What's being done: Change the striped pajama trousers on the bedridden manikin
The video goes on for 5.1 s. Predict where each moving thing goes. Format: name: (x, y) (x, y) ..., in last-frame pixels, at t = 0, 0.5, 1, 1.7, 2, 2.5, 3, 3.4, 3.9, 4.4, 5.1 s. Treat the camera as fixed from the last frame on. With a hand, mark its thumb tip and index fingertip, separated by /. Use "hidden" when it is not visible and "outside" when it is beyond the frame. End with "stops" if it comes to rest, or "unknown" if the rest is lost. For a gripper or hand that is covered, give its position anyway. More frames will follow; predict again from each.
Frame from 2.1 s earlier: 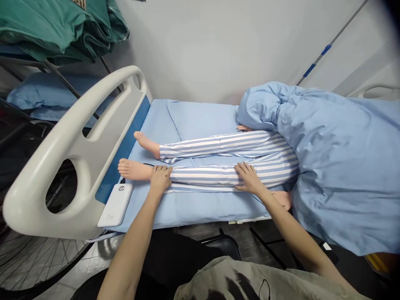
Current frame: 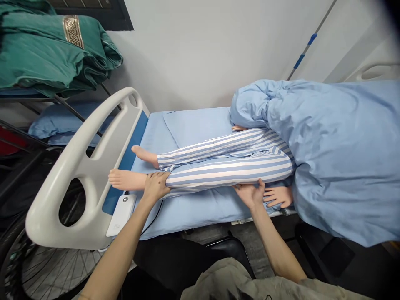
manikin's left leg in striped pajama trousers: (217, 173) (219, 176) (223, 172) (224, 171) (224, 172) (223, 173) (214, 180) (215, 182) (222, 177) (228, 172) (219, 184)
left hand: (167, 185)/(171, 175) (167, 189)/(170, 180) (173, 188)/(176, 177) (177, 188)/(178, 177) (177, 187)/(178, 177) (173, 187)/(175, 178) (160, 191)/(165, 183) (161, 194)/(167, 185) (171, 194)/(172, 184) (180, 190)/(181, 179) (161, 198)/(165, 187)
right hand: (257, 177)/(246, 174) (265, 176)/(254, 172) (272, 173)/(259, 168) (275, 173)/(261, 168) (276, 173)/(261, 168) (273, 175)/(258, 169) (258, 179)/(248, 175) (257, 179)/(246, 176) (274, 177)/(259, 173) (282, 174)/(265, 169) (257, 183)/(248, 178)

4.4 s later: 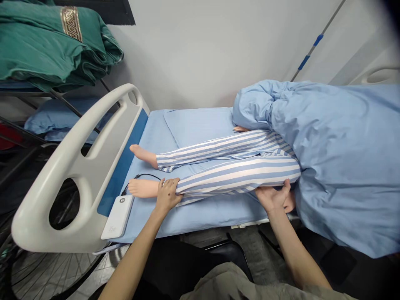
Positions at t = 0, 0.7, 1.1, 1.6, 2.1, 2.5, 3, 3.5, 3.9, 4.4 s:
manikin's left leg in striped pajama trousers: (230, 175) (220, 187) (222, 186) (236, 172) (226, 178) (217, 186) (217, 186) (221, 185) (222, 186) (218, 188)
left hand: (180, 192)/(181, 181) (159, 201)/(164, 189) (164, 202)/(168, 190) (184, 190)/(186, 179) (169, 192)/(172, 181) (157, 198)/(163, 186) (159, 199)/(165, 189) stops
right hand: (286, 179)/(268, 172) (259, 186)/(250, 181) (270, 185)/(254, 178) (290, 178)/(270, 172) (280, 183)/(261, 173) (260, 186)/(248, 178) (260, 185)/(245, 180) (261, 184)/(246, 179) (249, 205)/(247, 203) (234, 183)/(237, 184)

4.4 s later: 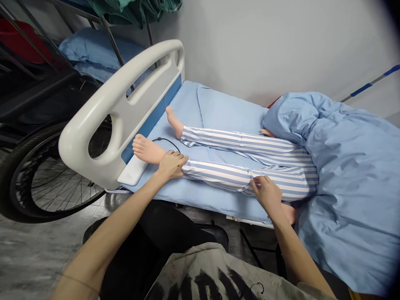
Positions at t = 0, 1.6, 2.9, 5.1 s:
manikin's left leg in striped pajama trousers: (236, 178) (227, 174) (232, 172) (224, 174)
left hand: (181, 167)/(186, 162) (172, 159)/(179, 148) (187, 223)/(192, 219) (185, 131)/(184, 132)
right hand: (253, 180)/(254, 181) (232, 193)/(229, 193) (149, 159)/(150, 160) (185, 131)/(187, 128)

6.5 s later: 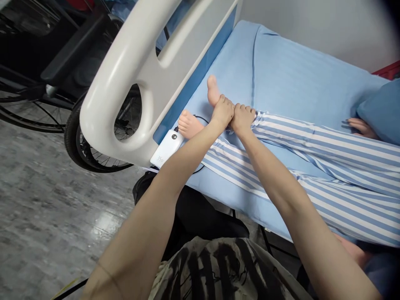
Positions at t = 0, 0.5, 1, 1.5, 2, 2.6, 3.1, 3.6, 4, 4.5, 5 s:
manikin's left leg in striped pajama trousers: (266, 183) (266, 183) (266, 183) (266, 183) (279, 181) (276, 181) (275, 181) (278, 179) (279, 178) (278, 185) (276, 180)
right hand: (232, 110)/(235, 109) (225, 123)/(232, 114) (232, 116)/(235, 112) (207, 140)/(207, 132) (218, 155)/(221, 144) (209, 151)/(215, 141) (213, 145)/(217, 141) unknown

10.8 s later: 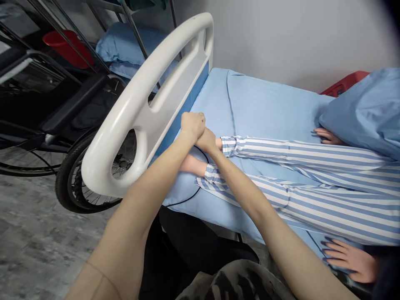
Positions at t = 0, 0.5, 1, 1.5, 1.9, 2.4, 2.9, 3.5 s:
manikin's left leg in striped pajama trousers: (272, 193) (272, 193) (276, 202) (270, 203) stops
left hand: (200, 119)/(200, 118) (197, 128)/(195, 122) (178, 147)/(176, 147) (174, 154)/(173, 146) (179, 146)/(178, 145) (176, 155)/(175, 147) (178, 148)/(179, 147) (178, 156)/(179, 146)

